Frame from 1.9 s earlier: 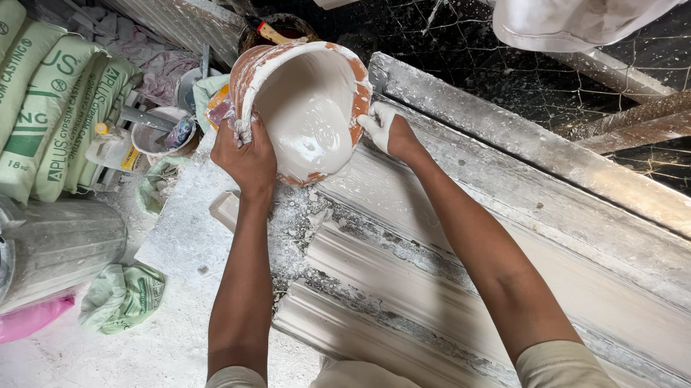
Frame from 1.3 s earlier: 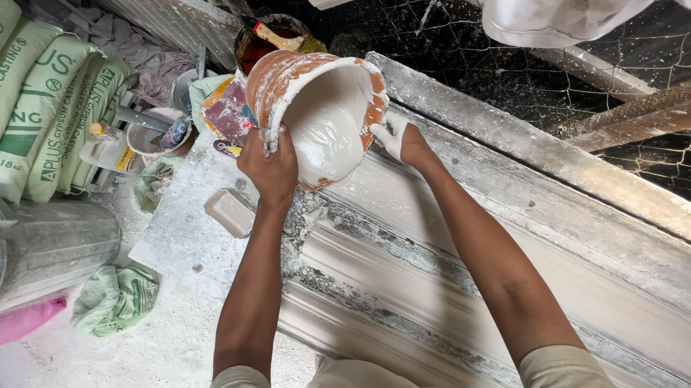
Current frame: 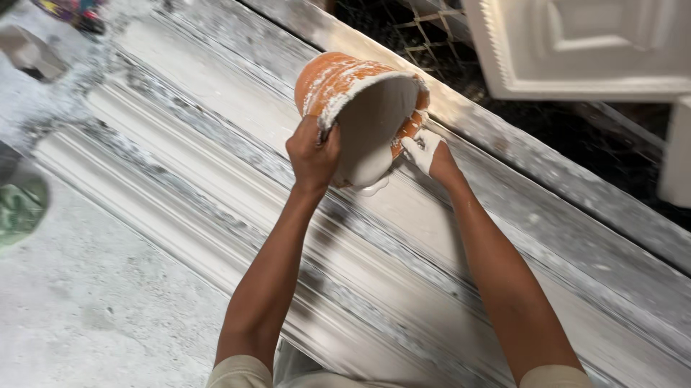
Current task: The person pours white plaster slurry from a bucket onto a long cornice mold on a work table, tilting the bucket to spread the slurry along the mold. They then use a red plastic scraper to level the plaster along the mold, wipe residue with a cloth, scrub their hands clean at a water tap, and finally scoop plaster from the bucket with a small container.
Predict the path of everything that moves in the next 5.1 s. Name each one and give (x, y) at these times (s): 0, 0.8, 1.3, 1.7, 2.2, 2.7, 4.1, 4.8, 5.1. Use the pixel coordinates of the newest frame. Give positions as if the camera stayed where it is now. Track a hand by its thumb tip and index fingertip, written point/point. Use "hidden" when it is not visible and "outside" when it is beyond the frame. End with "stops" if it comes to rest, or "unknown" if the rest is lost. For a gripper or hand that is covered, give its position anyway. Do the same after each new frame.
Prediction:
orange plastic bucket: (362, 119) (576, 249) outside outside outside outside (450, 179) (356, 171) (365, 193)
left hand: (334, 121)/(325, 125) (583, 288)/(576, 300) outside outside outside outside (440, 250)/(433, 259) (316, 170)/(314, 162) (312, 170)/(314, 168)
right hand: (402, 139)/(406, 145) (584, 260)/(580, 260) outside outside outside outside (454, 181)/(457, 174) (487, 166)/(468, 149) (384, 157)/(379, 147)

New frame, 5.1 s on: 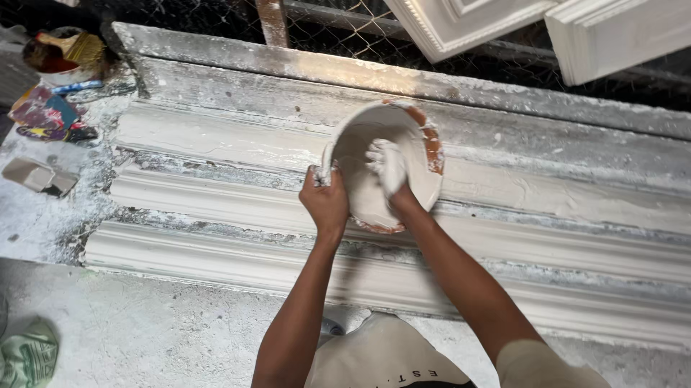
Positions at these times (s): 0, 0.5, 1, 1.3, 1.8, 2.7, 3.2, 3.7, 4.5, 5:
orange plastic bucket: (382, 165) (435, 191) (538, 169) (536, 168) (408, 144) (211, 142) (256, 129) (295, 124) (285, 104) (284, 110)
left hand: (336, 165)/(334, 165) (392, 179)/(389, 182) (528, 185)/(519, 186) (493, 175)/(490, 181) (373, 175)/(366, 181) (168, 182)/(164, 188) (217, 150)/(215, 151) (254, 131)/(254, 132) (266, 99)/(259, 92) (250, 116)/(248, 114)
right hand: (381, 136)/(372, 132) (403, 183)/(400, 170) (500, 172)/(482, 166) (501, 159)/(489, 153) (528, 165)/(522, 167) (337, 128)/(340, 143) (354, 115)/(352, 110) (277, 157)/(277, 155) (285, 127)/(275, 133) (307, 121)/(323, 129)

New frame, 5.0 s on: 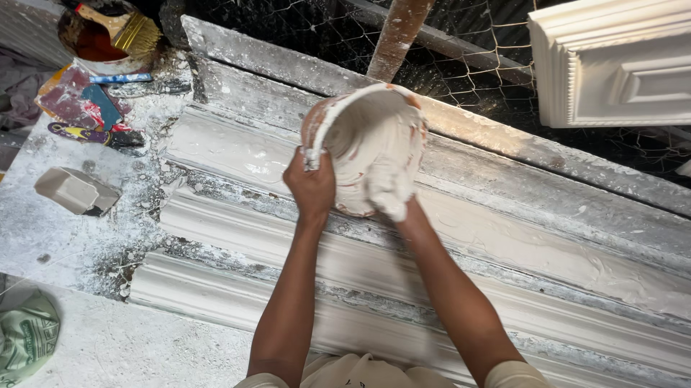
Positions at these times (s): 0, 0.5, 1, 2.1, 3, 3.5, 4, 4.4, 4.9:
orange plastic bucket: (364, 149) (324, 151) (377, 178) (379, 172) (382, 190) (414, 160) (407, 166) (283, 156) (261, 186)
left hand: (324, 150)/(322, 145) (285, 157)/(282, 153) (332, 176)/(330, 172) (336, 178)/(332, 182) (354, 189)/(349, 179) (418, 204)/(408, 204) (362, 175)/(359, 173) (248, 196)/(249, 199) (230, 228)/(224, 227)
right hand: (378, 155)/(394, 166) (428, 146)/(424, 170) (319, 183)/(316, 169) (347, 185)/(353, 174) (378, 182)/(381, 179) (379, 183)/(364, 177) (421, 161)/(418, 159) (424, 155)/(420, 173) (350, 145)/(352, 156)

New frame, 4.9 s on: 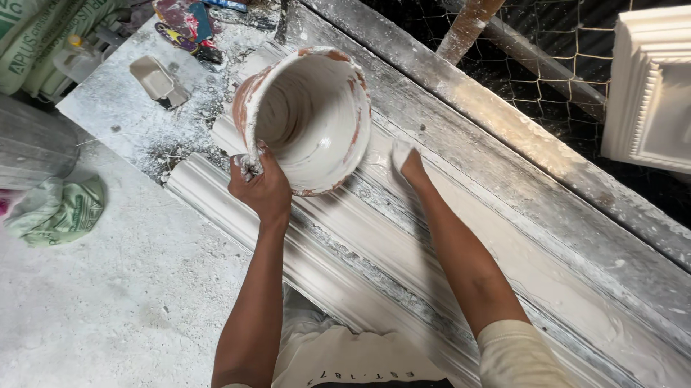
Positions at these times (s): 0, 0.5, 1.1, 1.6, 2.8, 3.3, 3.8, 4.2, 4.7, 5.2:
orange plastic bucket: (302, 121) (350, 115) (308, 53) (312, 48) (282, 82) (266, 41) (35, 23) (43, 43) stops
left hand: (263, 148)/(258, 145) (319, 126)/(317, 121) (294, 86)/(285, 63) (284, 70)/(282, 72) (276, 85)/(277, 76) (250, 62)/(244, 61) (50, 98)/(59, 104) (118, 148)/(143, 142) (245, 55)/(236, 52) (217, 49)/(212, 48)
right hand: (396, 121)/(395, 134) (380, 59)/(346, 52) (352, 83)/(350, 88) (359, 86)/(357, 87) (337, 100)/(333, 106) (313, 61)/(307, 73) (347, 45)/(336, 62) (327, 45)/(323, 68) (348, 80)/(333, 95) (351, 102)/(336, 114)

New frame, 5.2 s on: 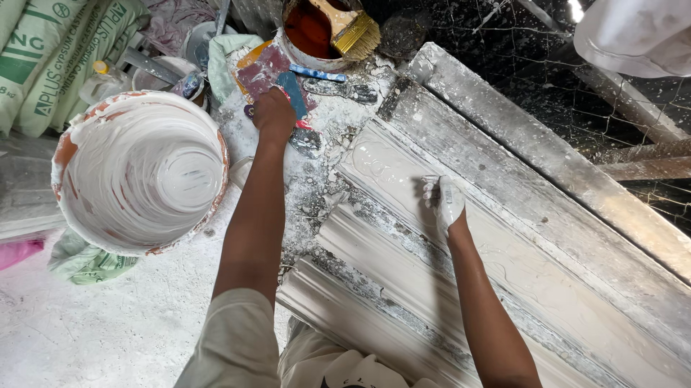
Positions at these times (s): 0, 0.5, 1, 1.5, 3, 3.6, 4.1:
red plastic scraper: (301, 124) (292, 119) (337, 155) (392, 199) (327, 170) (329, 147) (344, 142)
left hand: (282, 96)/(275, 92) (290, 102)/(271, 90) (258, 58)/(231, 32) (345, 174)/(350, 175) (335, 204)/(329, 195) (342, 186)/(338, 184) (346, 184)/(328, 175)
right hand: (445, 169)/(425, 178) (443, 173)/(422, 182) (448, 171)/(423, 176) (426, 201)/(433, 184) (410, 200)/(424, 173) (371, 168)/(378, 150) (364, 165)/(369, 147)

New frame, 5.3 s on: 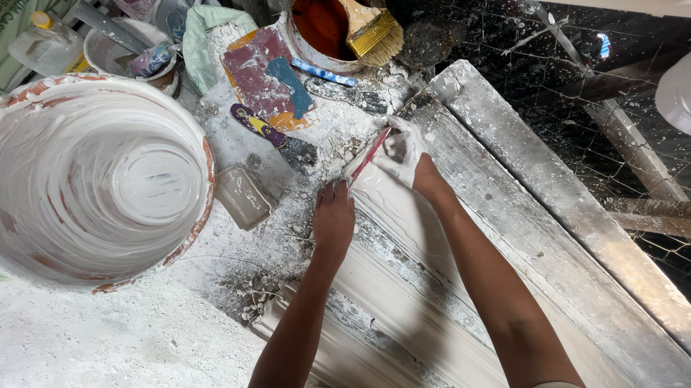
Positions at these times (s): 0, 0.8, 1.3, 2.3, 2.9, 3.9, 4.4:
red plastic scraper: (368, 157) (359, 155) (364, 157) (347, 153) (349, 155) (352, 159) (360, 160)
left hand: (350, 199)/(342, 181) (341, 194)/(332, 180) (343, 195)/(333, 185) (330, 193)/(323, 186) (331, 193)/(324, 185) (338, 191)/(329, 181) (342, 196)/(332, 183)
right hand: (374, 159)/(391, 124) (356, 167)/(382, 113) (361, 170)/(386, 119) (379, 156)/(386, 149) (368, 158)/(368, 152) (367, 145)/(371, 144) (358, 174)/(378, 120)

